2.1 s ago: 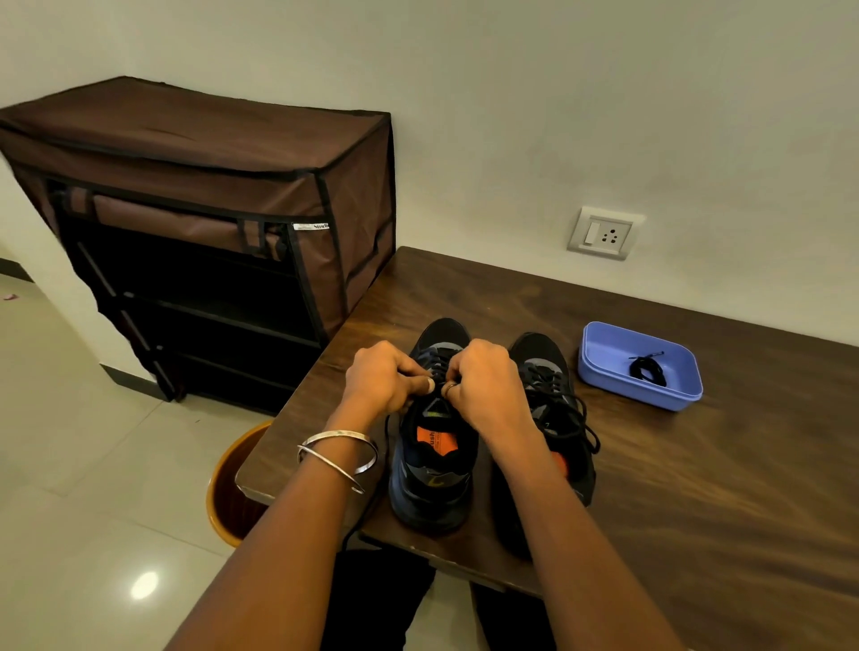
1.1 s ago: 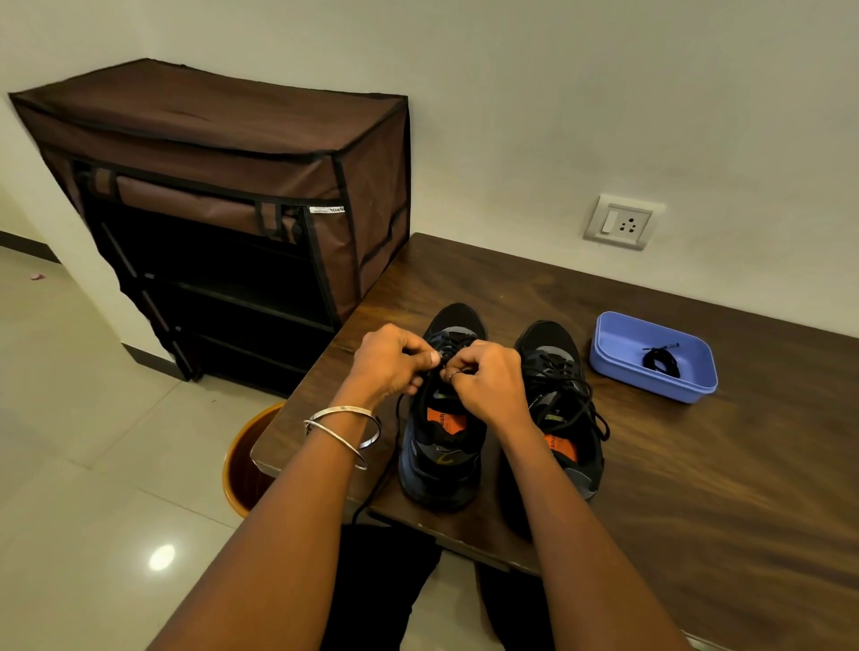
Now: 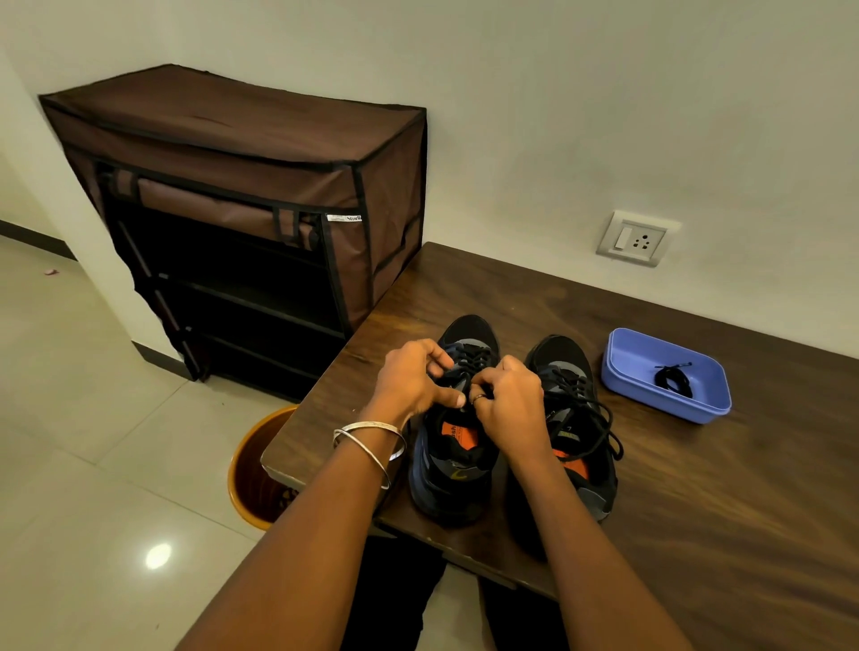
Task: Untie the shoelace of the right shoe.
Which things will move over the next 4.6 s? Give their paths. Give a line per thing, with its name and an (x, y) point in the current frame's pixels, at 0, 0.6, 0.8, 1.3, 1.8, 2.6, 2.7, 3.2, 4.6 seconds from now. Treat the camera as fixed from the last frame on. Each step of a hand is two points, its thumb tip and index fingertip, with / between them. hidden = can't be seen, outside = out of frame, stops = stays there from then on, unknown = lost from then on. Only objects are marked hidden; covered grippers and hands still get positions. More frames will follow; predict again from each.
black shoelace: (463, 369) (463, 368) (462, 367) (459, 367) (459, 364) (457, 365) (456, 367) (452, 371) (450, 345)
left hand: (467, 405)/(451, 371) (455, 394)/(453, 379) (451, 385)/(453, 378) (443, 375)/(447, 378) (437, 345)/(441, 350) (430, 355)/(427, 354) (445, 379)/(443, 380) (409, 378)/(402, 388) (360, 268)/(389, 301)
right hand: (477, 382)/(475, 386) (462, 383)/(458, 380) (458, 383)/(459, 379) (457, 403)/(470, 376) (477, 423)/(501, 375) (461, 418)/(492, 394) (460, 410)/(492, 396) (467, 406)/(493, 399) (530, 329)/(515, 336)

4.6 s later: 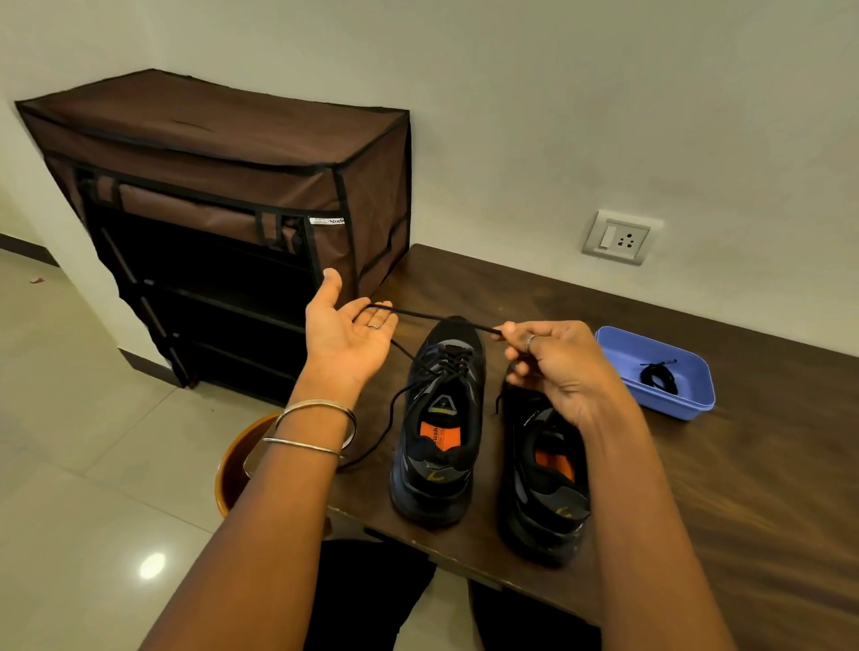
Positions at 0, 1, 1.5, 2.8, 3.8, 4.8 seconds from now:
black shoelace: (432, 346) (456, 367) (460, 369) (461, 371) (473, 373) (479, 378)
left hand: (340, 271)/(372, 303) (449, 376)/(449, 373) (450, 375)/(449, 384) (465, 394)/(455, 385) (460, 397)/(458, 350) (457, 394)/(440, 367)
right hand: (511, 328)/(496, 336) (454, 381)/(467, 377) (462, 390)/(466, 391) (477, 380)/(475, 390) (505, 374)/(512, 384) (573, 280)/(590, 316)

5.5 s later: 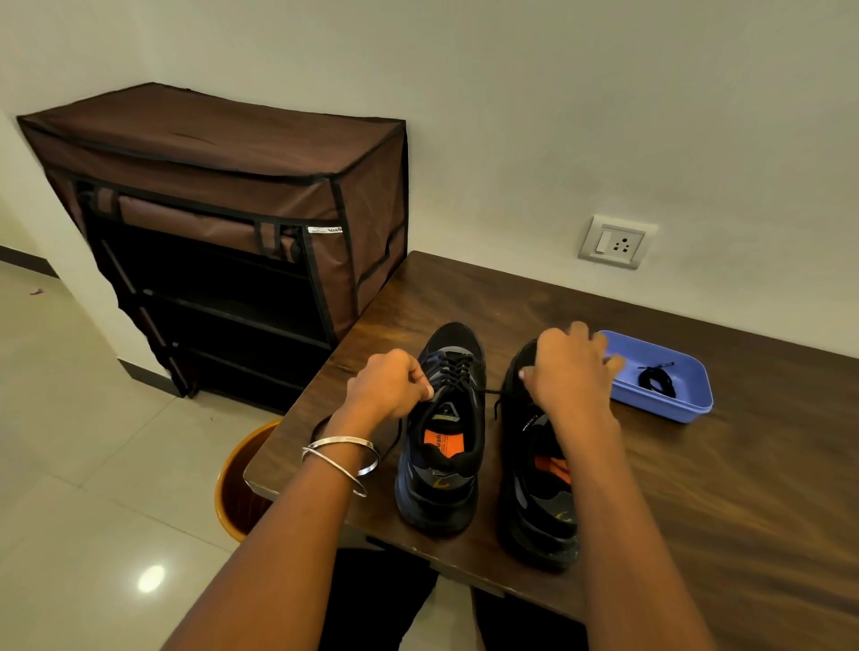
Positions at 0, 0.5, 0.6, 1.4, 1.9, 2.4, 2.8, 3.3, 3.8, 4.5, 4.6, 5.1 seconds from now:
black shoelace: (454, 376) (452, 373) (452, 372) (458, 352) (457, 361) (460, 364) (467, 371) (469, 363) (470, 377) (452, 379) (455, 380) (454, 370)
left hand: (428, 393)/(427, 396) (430, 373)/(426, 376) (429, 372)/(422, 366) (446, 355)/(481, 312) (453, 379)/(462, 324) (465, 381)/(469, 349) (456, 369)/(458, 364) (454, 358)/(453, 365) (452, 356)/(455, 357) (404, 380)/(417, 379) (418, 396)/(433, 388) (419, 362)/(432, 380)
right hand: (533, 368)/(544, 363) (466, 366)/(488, 394) (467, 370)/(487, 394) (467, 381)/(457, 379) (468, 376)/(455, 351) (469, 378)/(454, 362) (451, 399)/(467, 320) (490, 357)/(476, 336) (513, 365)/(508, 339) (495, 392)/(499, 396) (489, 391)/(492, 401) (503, 359)/(499, 367)

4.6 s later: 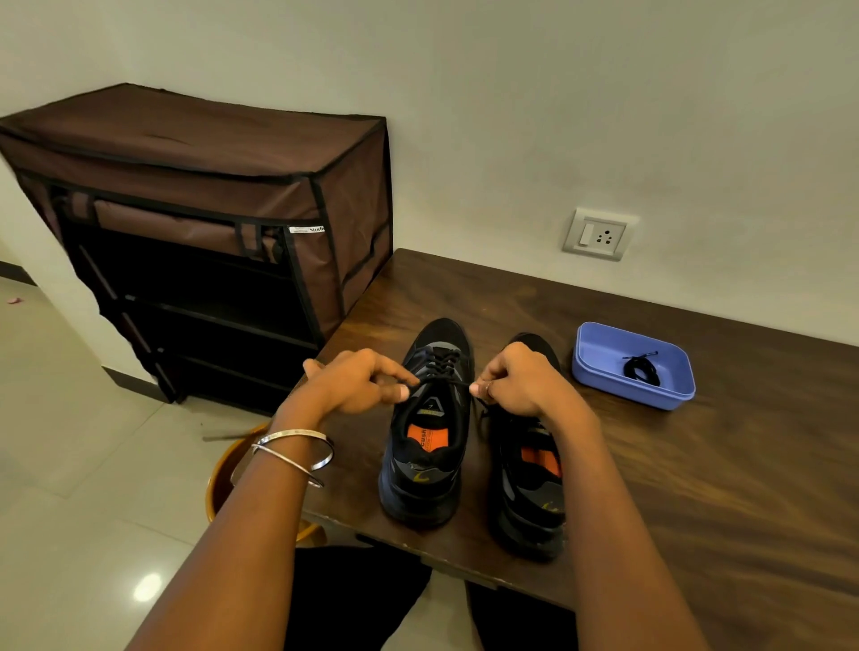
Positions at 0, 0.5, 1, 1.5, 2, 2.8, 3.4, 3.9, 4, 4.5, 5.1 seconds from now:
black shoelace: (440, 376) (440, 366) (439, 364) (447, 371) (454, 343) (446, 347) (460, 363) (451, 360) (446, 362) (431, 359) (432, 352)
left hand: (404, 393)/(419, 385) (404, 359)/(418, 377) (402, 339)/(413, 353) (439, 342)/(452, 338) (452, 346)/(457, 345) (450, 349)/(450, 351) (458, 359)/(462, 349) (446, 349)/(432, 361) (441, 348)/(432, 374) (426, 338)/(438, 357) (438, 351)/(440, 351)
right hand: (474, 385)/(478, 395) (487, 354)/(483, 362) (487, 339)/(489, 352) (467, 347)/(460, 339) (462, 350)/(459, 346) (459, 366)/(444, 337) (466, 358)/(453, 351) (459, 354)/(458, 347) (460, 355)/(461, 344) (445, 355)/(446, 352) (450, 349)/(445, 355)

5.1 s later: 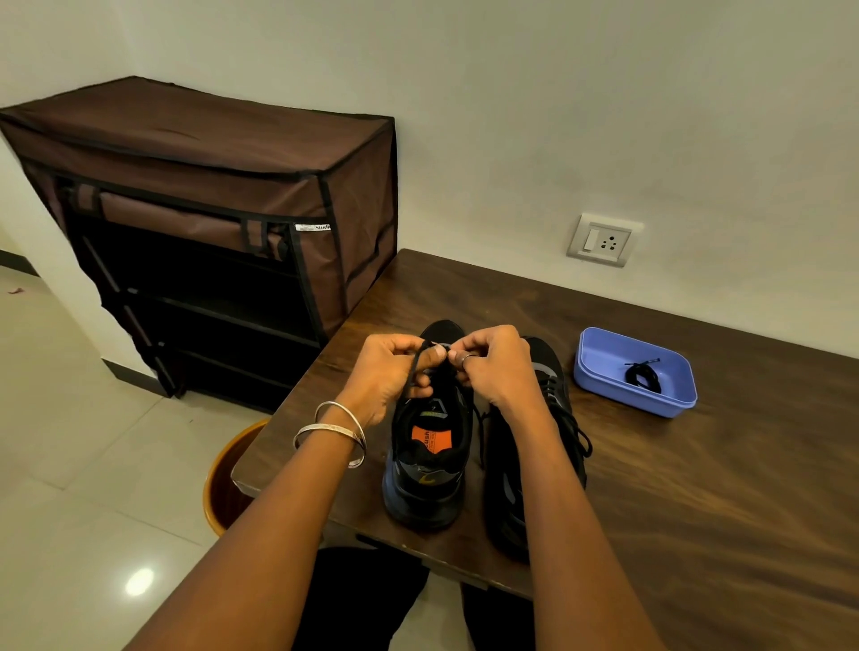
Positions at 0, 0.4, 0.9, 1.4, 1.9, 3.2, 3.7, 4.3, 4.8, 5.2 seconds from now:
black sneaker with orange insole: (431, 428) (431, 428) (431, 428) (433, 430) (418, 418) stops
black shoelace: (438, 353) (441, 357) (440, 371) stops
black shoelace: (558, 403) (558, 403) (558, 403) (558, 403) (558, 403) (592, 441) (618, 446) (599, 453) (578, 437) (598, 444)
left hand: (442, 352)/(444, 352) (430, 342)/(437, 347) (398, 365)/(407, 364) (441, 421)/(419, 357) (408, 402)/(398, 361) (535, 421)/(532, 426) (553, 455)/(565, 413) (551, 441)/(560, 429) (539, 370)/(516, 339) (562, 428)/(548, 425)
right hand: (453, 350)/(449, 356) (470, 354)/(460, 363) (495, 385)/(494, 396) (454, 427)/(471, 400) (437, 427)/(446, 399) (603, 437)/(593, 449) (622, 424)/(618, 430) (600, 426)/(616, 426) (568, 447)/(569, 443) (577, 438)/(569, 410)

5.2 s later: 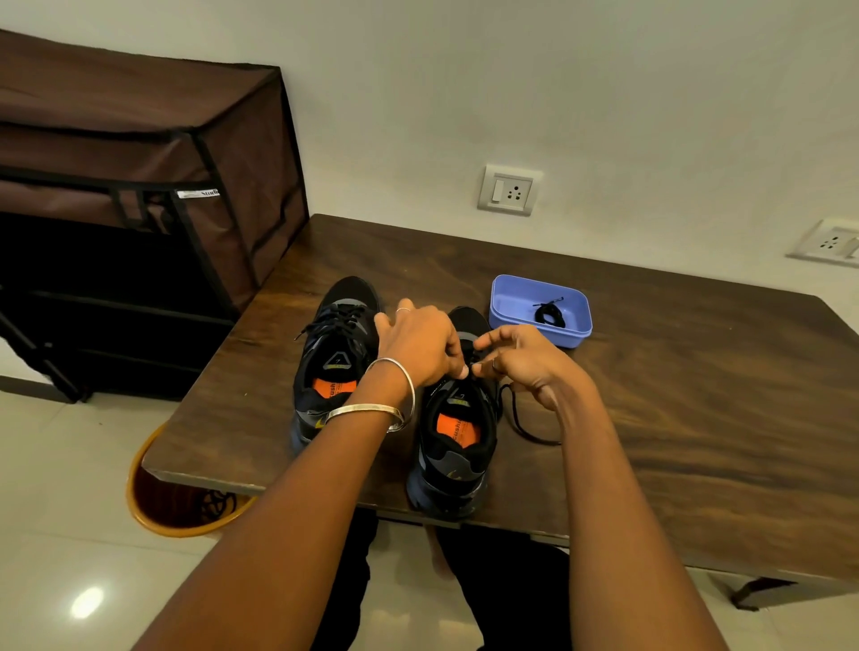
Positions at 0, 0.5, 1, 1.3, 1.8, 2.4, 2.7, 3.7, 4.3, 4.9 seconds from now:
black shoelace: (476, 368) (489, 361) (522, 339) (477, 368) (485, 386) (480, 371) (481, 375) (480, 369) (461, 367) (469, 366)
left hand: (469, 367)/(457, 366) (462, 360)/(445, 369) (454, 310)/(457, 323) (405, 289)/(406, 313) (468, 372)/(481, 360) (458, 354)/(453, 352) (459, 364)/(481, 356) (467, 374)/(466, 361) (465, 328)/(464, 326) (450, 343)/(466, 346)
right hand: (483, 373)/(476, 350) (480, 336)/(474, 336) (641, 291)/(618, 298) (583, 368)/(607, 369) (472, 402)/(493, 382) (477, 395)/(500, 395) (478, 397)/(496, 398) (479, 395)/(494, 388) stops

